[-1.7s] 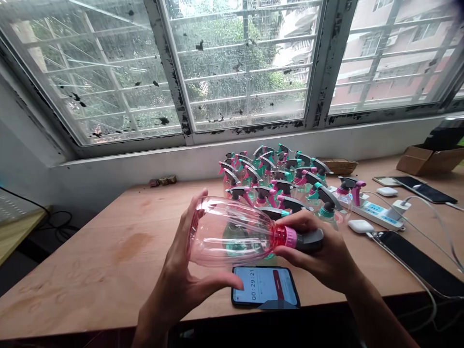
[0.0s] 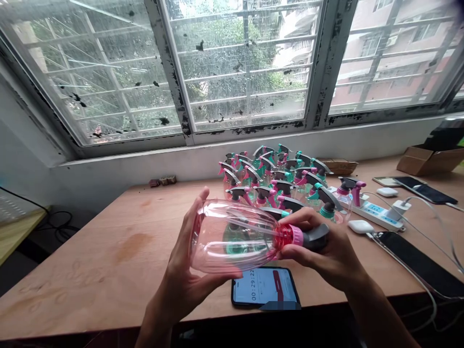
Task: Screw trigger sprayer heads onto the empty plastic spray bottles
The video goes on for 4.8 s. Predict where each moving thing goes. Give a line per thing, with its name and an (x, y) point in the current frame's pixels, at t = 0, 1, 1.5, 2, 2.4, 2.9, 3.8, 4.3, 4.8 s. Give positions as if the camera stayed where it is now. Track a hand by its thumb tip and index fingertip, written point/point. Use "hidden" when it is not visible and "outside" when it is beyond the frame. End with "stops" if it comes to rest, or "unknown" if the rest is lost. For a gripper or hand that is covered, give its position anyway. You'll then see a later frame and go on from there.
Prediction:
left hand: (241, 274)/(200, 201) (230, 265)/(187, 204) (232, 262)/(206, 203) (238, 265)/(203, 199) (234, 266)/(200, 200) (234, 272)/(210, 205) (235, 264)/(205, 198) (222, 257)/(198, 204) (227, 254)/(193, 202)

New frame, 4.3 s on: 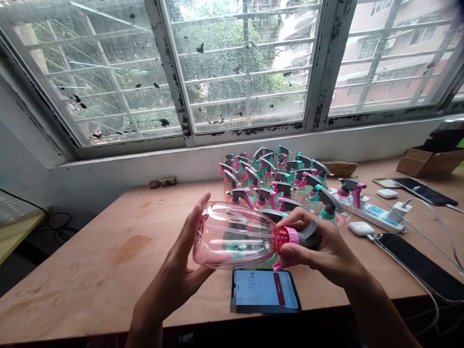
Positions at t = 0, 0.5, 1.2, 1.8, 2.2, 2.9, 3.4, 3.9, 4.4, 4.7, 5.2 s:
left hand: (223, 259)/(199, 206) (228, 256)/(194, 204) (234, 268)/(203, 203) (228, 263)/(196, 207) (229, 260)/(194, 207) (236, 271)/(201, 202) (238, 275)/(202, 204) (230, 267)/(198, 206) (230, 270)/(195, 214) (237, 266)/(205, 203) (231, 260)/(199, 207)

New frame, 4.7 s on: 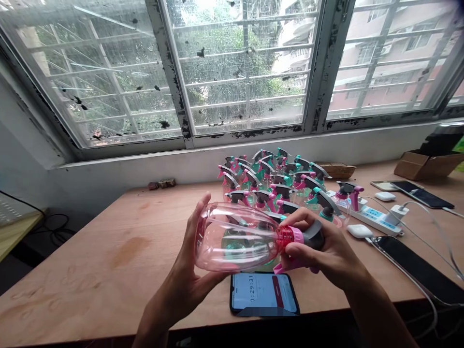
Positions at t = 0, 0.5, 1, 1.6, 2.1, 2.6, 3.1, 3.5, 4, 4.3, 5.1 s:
left hand: (236, 268)/(204, 205) (230, 262)/(198, 209) (232, 262)/(194, 206) (237, 271)/(200, 206) (241, 279)/(199, 205) (237, 271)/(204, 205) (235, 262)/(200, 205) (231, 258)/(199, 206) (234, 263)/(196, 207) (239, 278)/(196, 206) (234, 278)/(194, 209)

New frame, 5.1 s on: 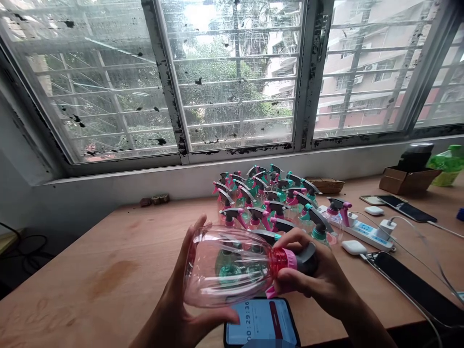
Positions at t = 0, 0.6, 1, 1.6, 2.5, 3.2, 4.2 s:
left hand: (230, 307)/(189, 231) (232, 308)/(195, 227) (233, 292)/(199, 226) (217, 276)/(189, 230) (222, 282)/(192, 232) (222, 282)/(189, 232) (225, 290)/(190, 232)

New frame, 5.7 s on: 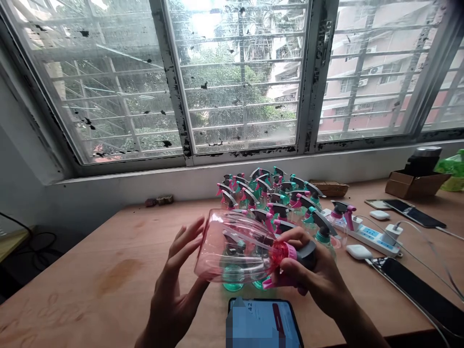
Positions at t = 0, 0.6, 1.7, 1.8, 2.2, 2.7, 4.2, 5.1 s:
left hand: (216, 270)/(203, 243) (223, 272)/(204, 239) (221, 266)/(206, 241) (226, 272)/(206, 242) (221, 271)/(205, 243) (230, 272)/(207, 242) (224, 266)/(210, 239) (229, 270)/(208, 241)
right hand: (278, 260)/(278, 249) (277, 262)/(282, 248) (281, 254)/(282, 245) (281, 254)/(283, 245) (278, 258)/(279, 248) (277, 255)/(279, 244) (281, 246)/(282, 238) (280, 251)/(282, 241)

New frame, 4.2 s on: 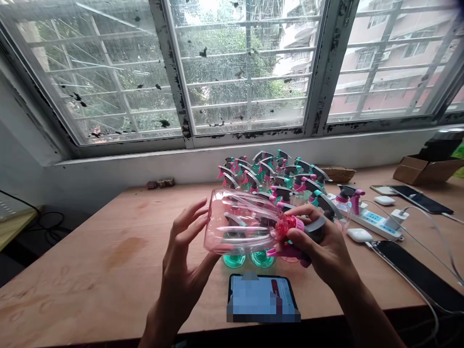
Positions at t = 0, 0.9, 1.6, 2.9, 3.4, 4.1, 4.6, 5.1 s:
left hand: (223, 246)/(208, 220) (228, 250)/(206, 222) (222, 251)/(205, 223) (225, 251)/(209, 225) (221, 250)/(209, 225) (231, 259)/(209, 226) (228, 257)/(204, 228) (219, 249)/(204, 233)
right hand: (284, 228)/(285, 220) (282, 232)/(284, 223) (282, 241)/(284, 228) (287, 233)/(289, 224) (287, 230)/(288, 221) (288, 236)/(288, 224) (284, 238)/(286, 226) (285, 241)/(284, 227)

